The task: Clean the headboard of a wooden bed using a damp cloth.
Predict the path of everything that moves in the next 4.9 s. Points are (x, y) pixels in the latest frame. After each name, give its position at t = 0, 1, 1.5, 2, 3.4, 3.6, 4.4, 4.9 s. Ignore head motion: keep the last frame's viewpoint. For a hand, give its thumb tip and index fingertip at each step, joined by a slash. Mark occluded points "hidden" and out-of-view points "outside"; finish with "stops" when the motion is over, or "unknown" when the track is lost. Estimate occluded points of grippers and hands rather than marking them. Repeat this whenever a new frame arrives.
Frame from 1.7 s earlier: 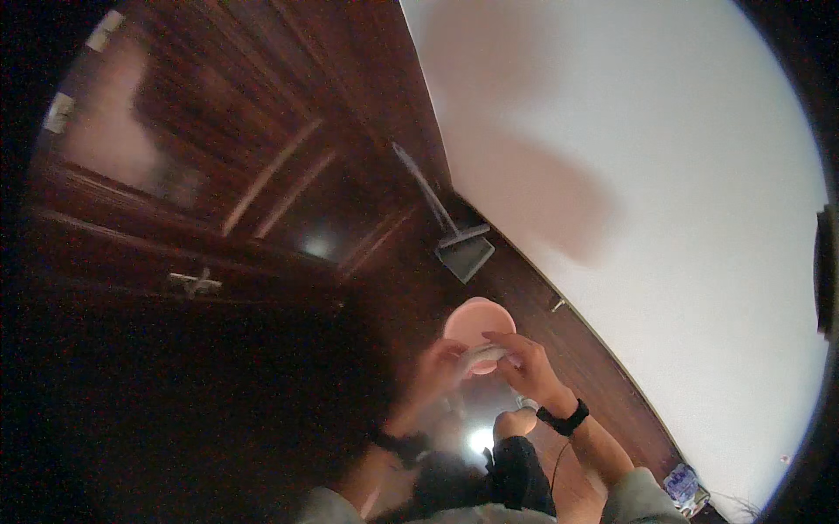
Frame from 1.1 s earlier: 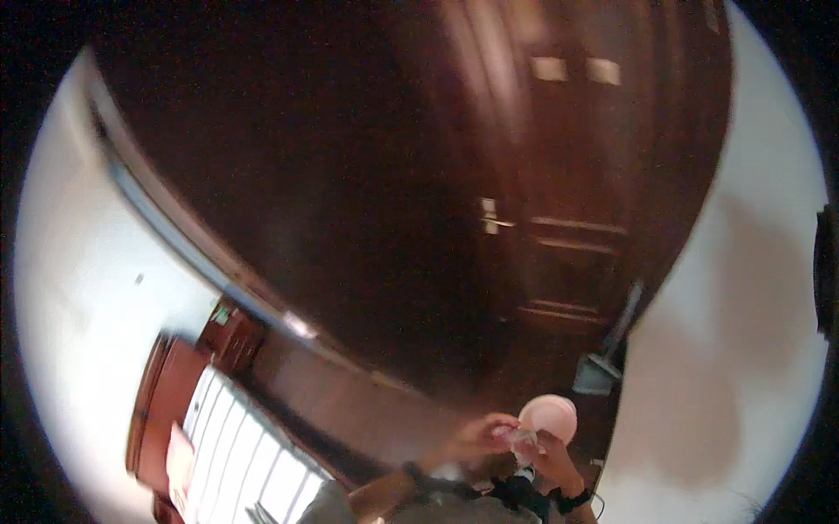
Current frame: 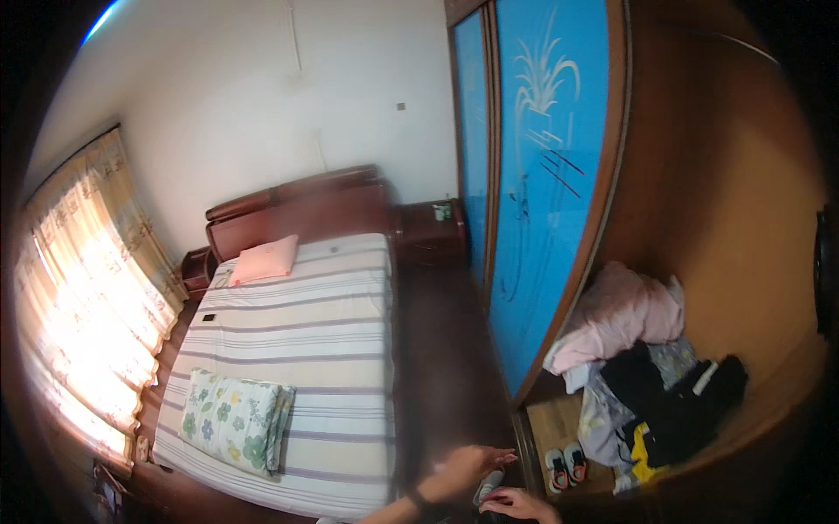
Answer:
white cloth with pink trim: (503, 461) (460, 280) (442, 241) (410, 207) (366, 183) (352, 201) (354, 181) (340, 182)
left hand: (502, 466)/(515, 452) (471, 292)/(478, 286) (446, 240)/(447, 242) (414, 202)/(403, 204) (364, 191)/(360, 190) (351, 196)/(349, 196) (356, 176)/(349, 179) (342, 178)/(330, 180)
right hand: (490, 502)/(485, 496) (441, 273)/(435, 270) (436, 233)/(428, 234) (418, 217)/(413, 210) (379, 171)/(372, 169) (379, 171)/(373, 170) (355, 174)/(353, 178) (365, 178)/(357, 172)

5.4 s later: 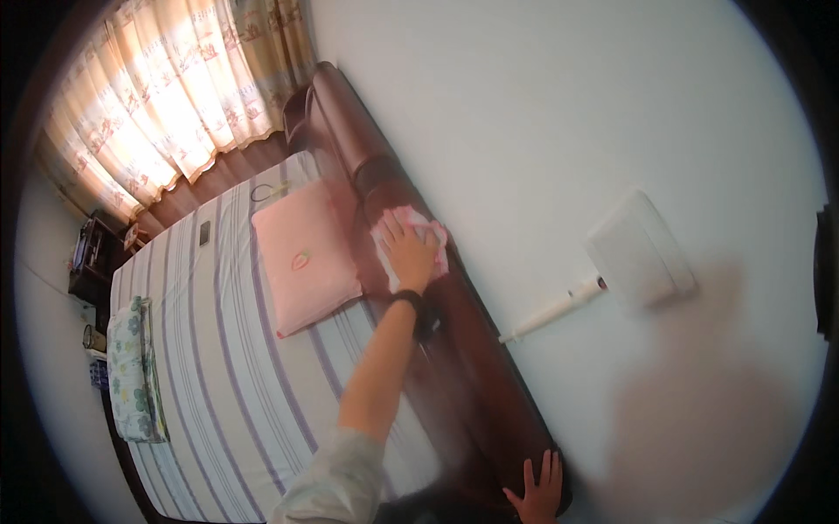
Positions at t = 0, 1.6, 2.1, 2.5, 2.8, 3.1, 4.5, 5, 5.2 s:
white cloth with pink trim: (409, 245) (519, 447) (510, 429) (462, 357) (410, 262) (387, 206) (522, 438) (505, 494) (476, 488)
left hand: (430, 228)/(401, 207) (551, 444)/(546, 421) (520, 413)/(478, 401) (446, 340)/(441, 336) (407, 241)/(377, 239) (388, 185)/(358, 189) (502, 426)/(516, 416) (488, 485)/(502, 471) (480, 489)/(474, 467)
right hand: (504, 489)/(526, 455) (535, 478)/(559, 458) (528, 480)/(553, 449) (502, 472)/(527, 430) (499, 478)/(527, 436) (513, 484)/(537, 447) (525, 469)/(545, 429) (526, 444)/(533, 417) (519, 446)/(527, 419)

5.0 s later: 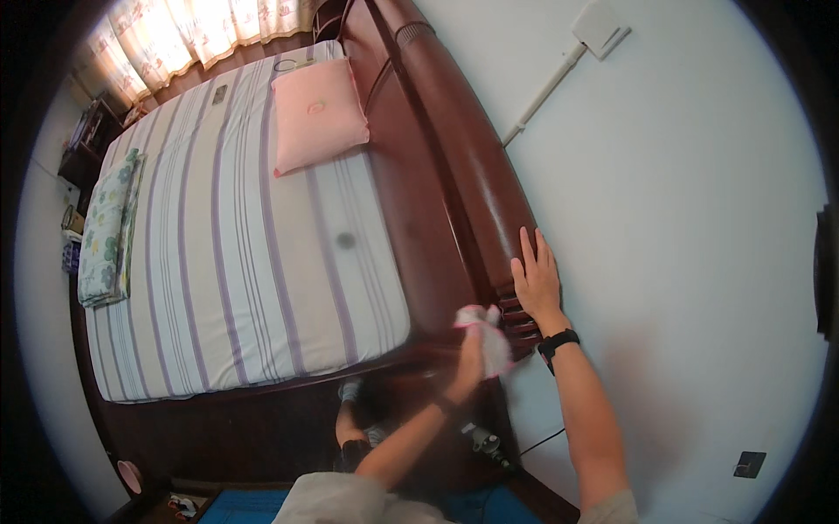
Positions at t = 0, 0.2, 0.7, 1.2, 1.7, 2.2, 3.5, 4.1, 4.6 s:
white cloth with pink trim: (485, 338) (454, 325) (472, 319) (462, 324) (496, 416) (472, 339) (489, 348) (480, 343) (472, 311)
left hand: (468, 320)/(483, 310) (459, 324)/(454, 300) (478, 323)/(464, 294) (461, 322)/(452, 315) (506, 392)/(506, 388) (495, 340)/(492, 334) (497, 328)/(499, 317) (505, 368)/(509, 343) (497, 328)/(502, 318)

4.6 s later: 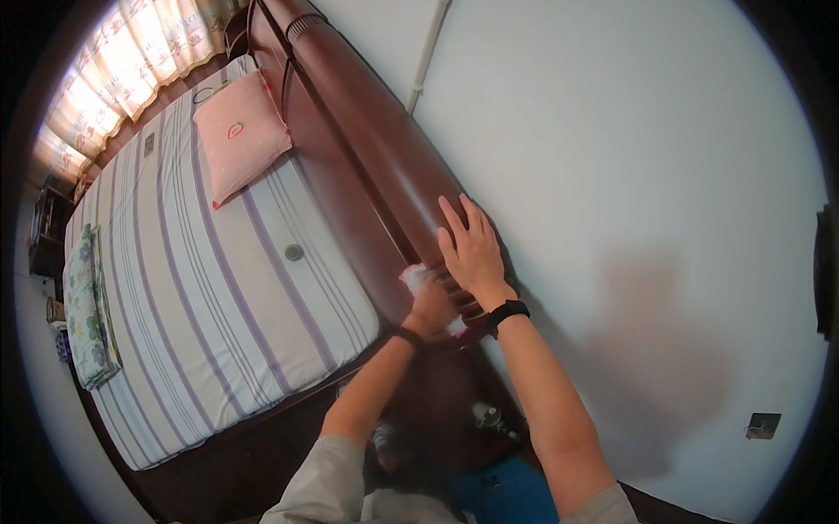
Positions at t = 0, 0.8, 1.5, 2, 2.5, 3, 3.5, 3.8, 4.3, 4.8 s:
white cloth with pink trim: (430, 293) (442, 307) (408, 276) (358, 193) (303, 115) (295, 92) (293, 89) (306, 109) (355, 177) (428, 301)
left hand: (459, 305)/(464, 293) (471, 325)/(479, 311) (432, 273)/(398, 260) (377, 184)/(347, 174) (324, 106)/(298, 104) (311, 80)/(295, 75) (318, 80)/(301, 75) (322, 100)/(301, 92) (370, 176)/(348, 156) (450, 303)/(421, 286)
right hand: (443, 229)/(445, 195) (443, 228)/(445, 195) (443, 229)/(446, 194) (452, 252)/(456, 210) (460, 283)/(468, 245) (466, 294)/(476, 256) (464, 293)/(475, 255) (465, 280)/(473, 243) (459, 255)/(461, 211) (443, 229)/(447, 191)

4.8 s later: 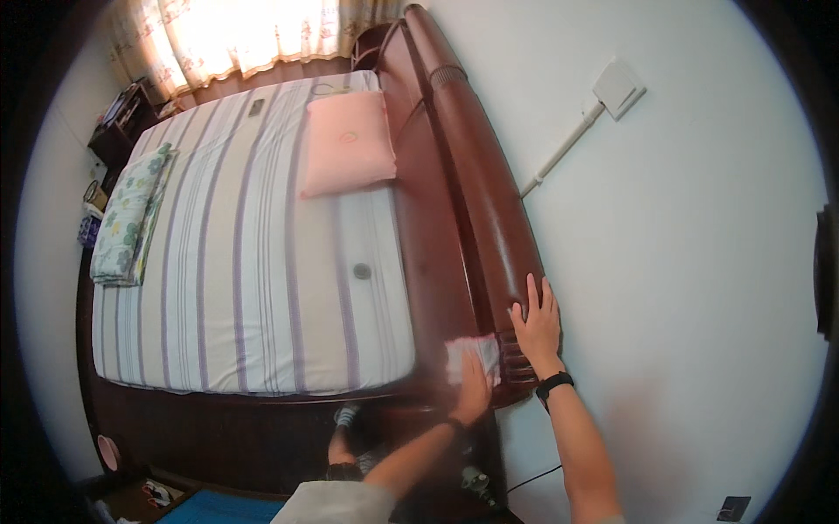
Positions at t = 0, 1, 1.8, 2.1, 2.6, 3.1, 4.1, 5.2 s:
white cloth with pink trim: (473, 360) (462, 333) (427, 176) (420, 139) (414, 134) (407, 138) (430, 188) (442, 362)
left hand: (491, 369)/(472, 346) (486, 325)/(454, 308) (440, 169)/(426, 157) (434, 128)/(428, 123) (425, 120)/(412, 123) (413, 125)/(413, 125) (433, 175)/(421, 170) (444, 345)/(435, 345)
right hand: (517, 304)/(532, 274) (515, 308)/(530, 276) (517, 343)/(533, 313) (517, 360)/(535, 331) (520, 361)/(539, 329) (528, 366)/(549, 333) (545, 362)/(569, 334) (534, 308)/(547, 279)

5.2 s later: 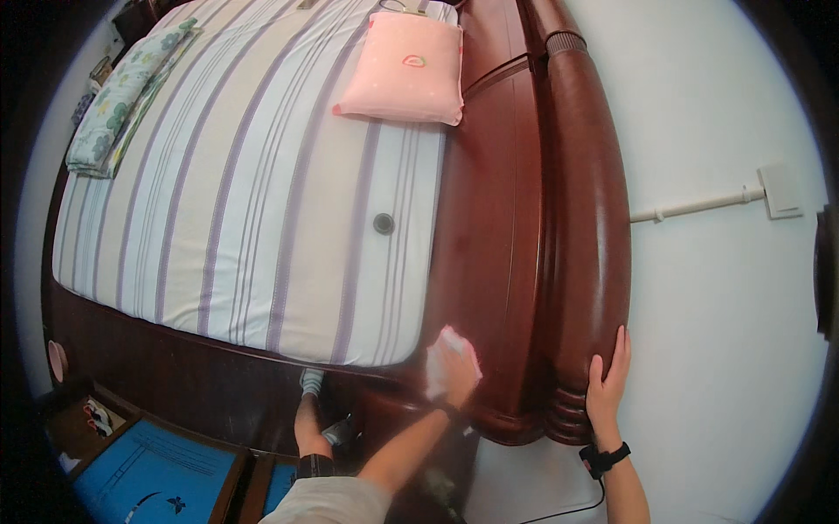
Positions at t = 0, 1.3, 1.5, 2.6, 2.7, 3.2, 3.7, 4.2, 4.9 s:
white cloth with pink trim: (452, 362) (469, 334) (491, 311) (476, 144) (468, 169) (448, 293) (442, 385) (503, 393) (511, 411)
left hand: (461, 344)/(450, 339) (497, 346)/(475, 314) (521, 343)/(523, 306) (492, 134)/(478, 116) (483, 155)/(468, 141) (461, 290)/(446, 265) (459, 390)/(443, 358) (514, 435)/(525, 419) (503, 445)/(531, 433)
right hand: (599, 356)/(621, 328) (590, 416)/(624, 393) (595, 420)/(629, 397) (583, 442)/(618, 420) (585, 438)/(623, 417) (608, 395)/(635, 375) (602, 364)/(625, 336) (582, 352)/(613, 325) (581, 350)/(613, 324)

